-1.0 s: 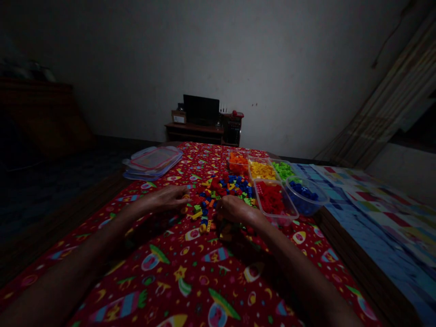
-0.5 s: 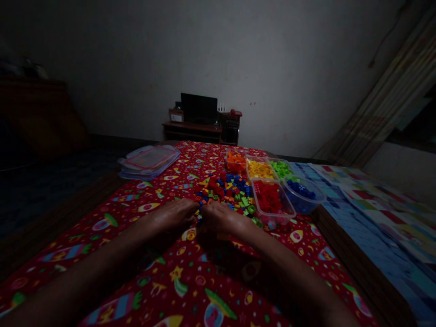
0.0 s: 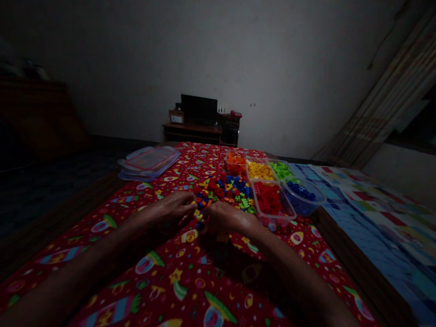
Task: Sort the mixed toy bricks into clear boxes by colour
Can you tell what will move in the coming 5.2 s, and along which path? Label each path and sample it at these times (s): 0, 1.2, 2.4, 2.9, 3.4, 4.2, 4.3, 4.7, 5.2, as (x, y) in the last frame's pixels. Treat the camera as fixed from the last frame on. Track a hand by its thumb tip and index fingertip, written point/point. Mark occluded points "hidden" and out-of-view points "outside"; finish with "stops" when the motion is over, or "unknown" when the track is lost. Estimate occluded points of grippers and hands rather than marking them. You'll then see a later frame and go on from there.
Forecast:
pile of mixed toy bricks: (227, 194) (227, 194) (227, 194) (227, 194) (220, 203) (219, 214) (218, 216) (221, 212) (221, 212)
handful of yellow bricks: hidden (192, 195) (241, 177) (254, 167) hidden hidden hidden hidden hidden
right hand: (208, 227)/(208, 226) (210, 200)/(211, 201) (233, 180)/(230, 175) (251, 162)/(251, 162) (214, 175)/(214, 175) (231, 184)/(225, 181) (227, 185)/(224, 184) (213, 205)/(210, 202) (223, 193)/(219, 189)

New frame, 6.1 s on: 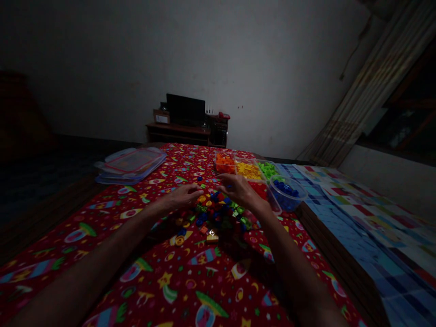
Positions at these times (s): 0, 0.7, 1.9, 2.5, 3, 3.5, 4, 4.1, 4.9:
left hand: (206, 193)/(200, 198) (193, 198)/(194, 197) (192, 208)/(192, 202) (194, 204)/(192, 204) (191, 201)/(190, 203) (186, 206)/(187, 205) (180, 216)/(184, 214) (182, 216)/(181, 216) (196, 195)/(196, 193)
right hand: (220, 187)/(216, 182) (220, 196)/(217, 196) (244, 183)/(242, 183) (222, 197)/(216, 189) (217, 202)/(215, 200) (202, 208)/(205, 203) (203, 205)/(206, 200) (206, 202)/(208, 198) (216, 195)/(215, 184)

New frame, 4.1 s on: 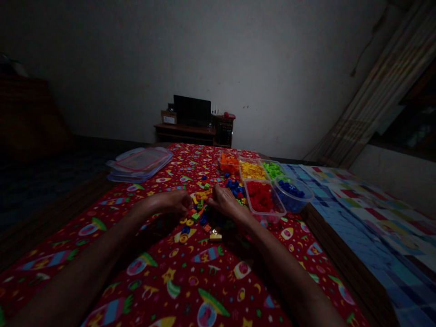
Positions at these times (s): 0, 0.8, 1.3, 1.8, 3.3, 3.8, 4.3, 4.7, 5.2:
handful of red bricks: hidden (221, 196) (223, 191) hidden (264, 184) hidden hidden hidden hidden
left hand: (186, 214)/(186, 214) (200, 194)/(201, 191) (210, 196)/(210, 191) (208, 193)/(208, 187) unknown
right hand: (210, 200)/(212, 197) (220, 194)/(219, 183) (225, 194)/(221, 186) (220, 204)/(214, 205) (260, 179)/(259, 177) (207, 214)/(203, 210) (221, 208)/(212, 208) (220, 201)/(219, 203) (213, 204)/(210, 206)

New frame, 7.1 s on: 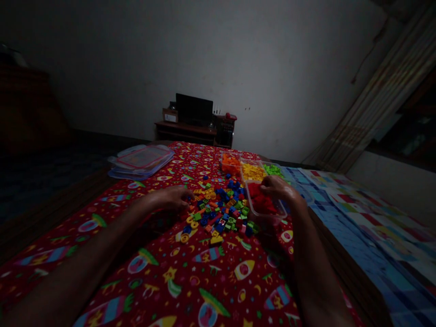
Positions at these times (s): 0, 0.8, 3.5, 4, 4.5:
pile of mixed toy bricks: (218, 210) (224, 201) (209, 199) (207, 201) (208, 203)
left hand: (186, 207)/(194, 202) (232, 235)/(241, 228) (195, 175)/(201, 178) (197, 175)/(202, 179) (204, 187)/(208, 188)
right hand: (261, 187)/(262, 193) (260, 175)/(257, 179) (227, 194)/(228, 196) (235, 189)/(232, 189) (218, 192)/(221, 194)

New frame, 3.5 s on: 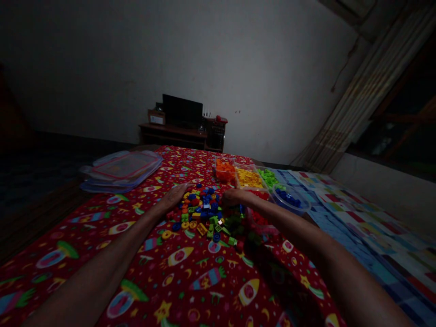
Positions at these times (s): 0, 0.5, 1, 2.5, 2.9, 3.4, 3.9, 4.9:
pile of mixed toy bricks: (208, 213) (206, 217) (210, 223) stops
left hand: (188, 184)/(194, 187) (191, 185)/(196, 188) (200, 198)/(203, 198) (199, 200)/(196, 201) (196, 203)/(191, 202) (190, 196)/(191, 195) (180, 203)/(186, 204) (208, 215)/(208, 215)
right hand: (224, 203)/(225, 206) (232, 197)/(229, 197) (214, 202)/(217, 204) (222, 184)/(221, 184) (215, 191)/(214, 193) (204, 206)/(203, 209) (201, 216)/(202, 213) (217, 200)/(218, 203)

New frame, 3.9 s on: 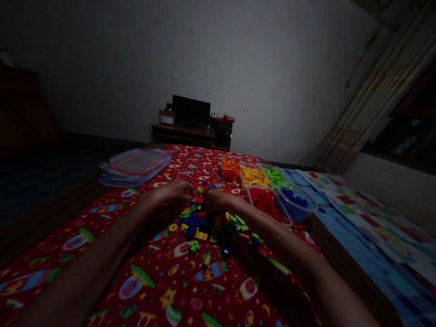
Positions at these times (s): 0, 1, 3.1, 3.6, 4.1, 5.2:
small yellow brick: hidden hidden (221, 199) (234, 189) hidden hidden
left hand: (186, 199)/(192, 199) (212, 210)/(212, 211) (221, 203)/(224, 202) (196, 183)/(198, 182) (193, 185)/(194, 188) (207, 199)/(211, 193)
right hand: (206, 211)/(207, 209) (221, 197)/(222, 200) (215, 200)/(214, 194) (231, 190)/(232, 190) unknown

